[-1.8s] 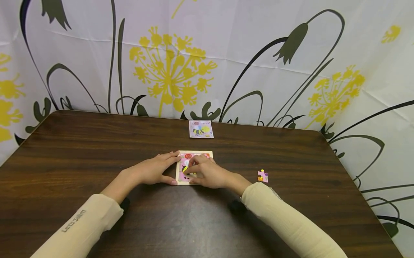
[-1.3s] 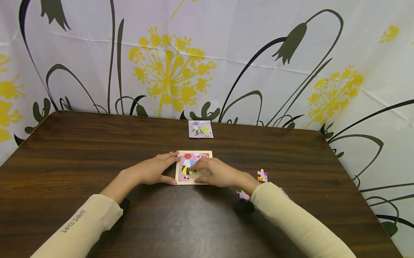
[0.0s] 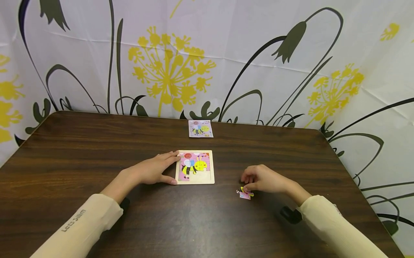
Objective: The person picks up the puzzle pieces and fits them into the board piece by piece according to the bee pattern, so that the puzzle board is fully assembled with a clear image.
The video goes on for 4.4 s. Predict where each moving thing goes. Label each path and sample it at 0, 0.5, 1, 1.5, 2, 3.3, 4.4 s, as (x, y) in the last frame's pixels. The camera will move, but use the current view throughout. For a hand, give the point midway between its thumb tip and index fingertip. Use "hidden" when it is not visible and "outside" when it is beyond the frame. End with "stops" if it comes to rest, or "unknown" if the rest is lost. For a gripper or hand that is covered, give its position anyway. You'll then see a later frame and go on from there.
pink puzzle piece with black and yellow bee stripes: (245, 193) (245, 193) (245, 194) (245, 194) (245, 194) (238, 186) (205, 175)
right hand: (234, 185) (239, 193) (239, 194) (239, 194) (240, 194) (233, 185) (202, 175)

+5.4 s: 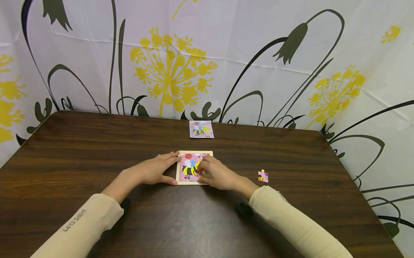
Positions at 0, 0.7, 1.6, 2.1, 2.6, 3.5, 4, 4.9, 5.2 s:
pink corner puzzle piece with yellow and orange marks: (263, 176) (263, 176) (263, 176) (263, 176) (263, 176) (263, 176) (263, 176) (260, 174) (252, 174)
right hand: (191, 176) (188, 174) (189, 175) (193, 173) (223, 168) (256, 177) (256, 177) (253, 175) (245, 175)

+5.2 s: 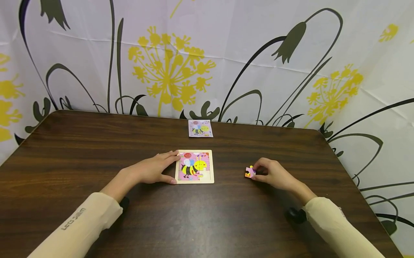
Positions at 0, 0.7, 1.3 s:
pink corner puzzle piece with yellow and orange marks: (250, 173) (225, 171) hidden
right hand: (244, 174) (219, 172) unknown

